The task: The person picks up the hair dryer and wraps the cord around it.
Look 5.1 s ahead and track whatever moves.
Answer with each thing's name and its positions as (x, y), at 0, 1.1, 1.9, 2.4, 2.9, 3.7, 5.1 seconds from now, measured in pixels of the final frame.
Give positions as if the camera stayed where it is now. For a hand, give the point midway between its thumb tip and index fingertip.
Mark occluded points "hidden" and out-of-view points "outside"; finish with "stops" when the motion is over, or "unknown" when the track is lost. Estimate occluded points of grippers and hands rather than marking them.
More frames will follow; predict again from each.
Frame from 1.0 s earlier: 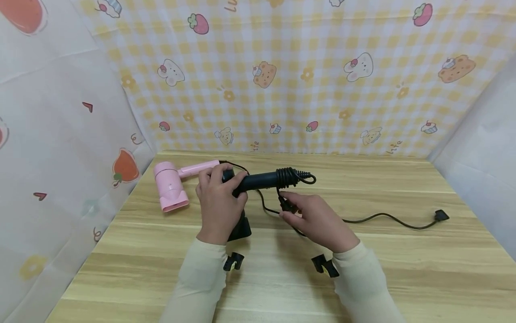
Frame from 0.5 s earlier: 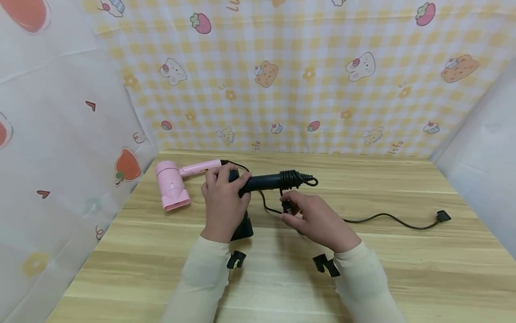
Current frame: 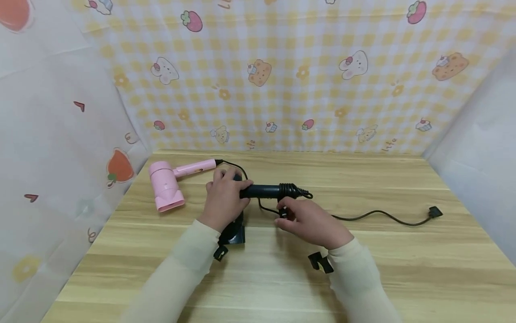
black hair dryer: (250, 194) (241, 217) stops
pink hair dryer: (169, 182) (169, 182) (169, 182) (169, 182) (175, 179) (179, 177) (226, 176)
left hand: (248, 190) (247, 211) (252, 210) (245, 186) (174, 172) (173, 183) (218, 174)
right hand: (274, 218) (275, 231) (278, 235) (286, 210) (267, 196) (291, 175) (304, 152)

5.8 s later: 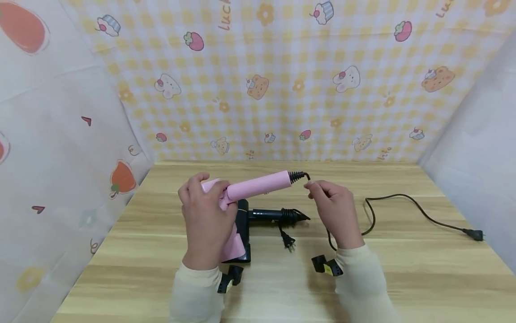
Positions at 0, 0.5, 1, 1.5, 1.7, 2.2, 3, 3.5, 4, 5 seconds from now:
pink hair dryer: (231, 195) (230, 190) (235, 191) (230, 191) (232, 192) (233, 192) (241, 193) (240, 194) (239, 193) (226, 186)
left hand: (228, 195) (227, 190) (230, 190) (223, 189) (226, 190) (227, 190) (236, 193) (237, 193) (234, 191) (220, 185)
right hand: (306, 188) (296, 185) (285, 205) (284, 217) (285, 216) (283, 209) (304, 186) (302, 191) (301, 190) (276, 203)

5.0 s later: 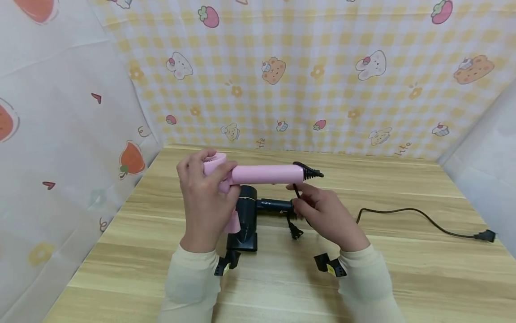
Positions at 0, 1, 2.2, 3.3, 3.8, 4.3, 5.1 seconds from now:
pink hair dryer: (239, 176) (246, 181) (247, 182) (243, 179) (251, 181) (254, 184) (250, 184)
left hand: (231, 174) (240, 178) (241, 180) (238, 177) (244, 178) stops
right hand: (288, 196) (302, 196) (300, 192) (302, 211) (305, 195) (319, 185) (309, 184)

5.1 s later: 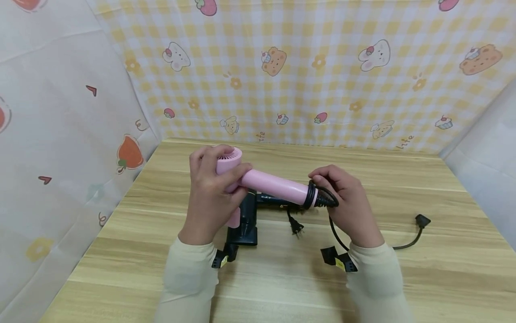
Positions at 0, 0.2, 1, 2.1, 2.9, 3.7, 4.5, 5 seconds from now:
pink hair dryer: (249, 179) (247, 176) (235, 170) (251, 178) (251, 178) (239, 172) (244, 174) (250, 177)
left hand: (245, 175) (243, 172) (229, 166) (246, 174) (247, 175) (234, 168) (239, 170) (245, 173)
right hand: (310, 179) (303, 181) (288, 212) (317, 179) (304, 183) (283, 205) (297, 194) (315, 186)

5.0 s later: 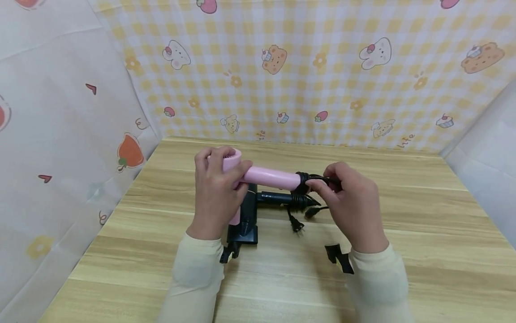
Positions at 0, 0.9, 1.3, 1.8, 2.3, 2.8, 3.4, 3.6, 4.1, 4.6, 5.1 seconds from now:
pink hair dryer: (251, 176) (257, 180) (253, 176) (246, 171) (239, 168) (253, 175) (257, 178) (257, 179) (257, 180) (249, 175) (248, 174)
left hand: (246, 171) (251, 176) (249, 172) (241, 167) (234, 165) (247, 170) (251, 174) (252, 175) (253, 176) (246, 171) (244, 170)
right hand: (316, 185) (326, 175) (310, 168) (292, 193) (293, 197) (305, 184) (322, 175) (324, 174) (313, 176) (302, 193) (296, 193)

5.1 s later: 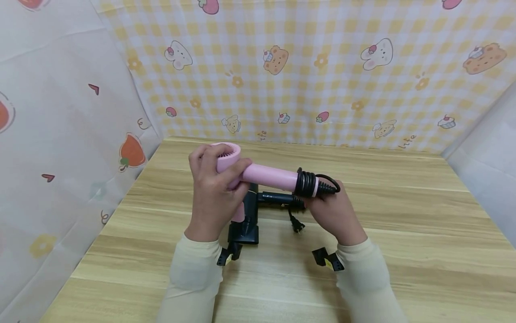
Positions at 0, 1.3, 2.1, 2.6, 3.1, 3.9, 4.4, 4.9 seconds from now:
pink hair dryer: (249, 174) (247, 172) (258, 177) (260, 180) (259, 179) (268, 184) (273, 183) (279, 158)
left hand: (245, 170) (243, 168) (252, 173) (255, 176) (255, 176) (264, 181) (268, 179) (281, 156)
right hand: (297, 193) (291, 206) (307, 193) (310, 187) (295, 188) (295, 206) (300, 206) (307, 163)

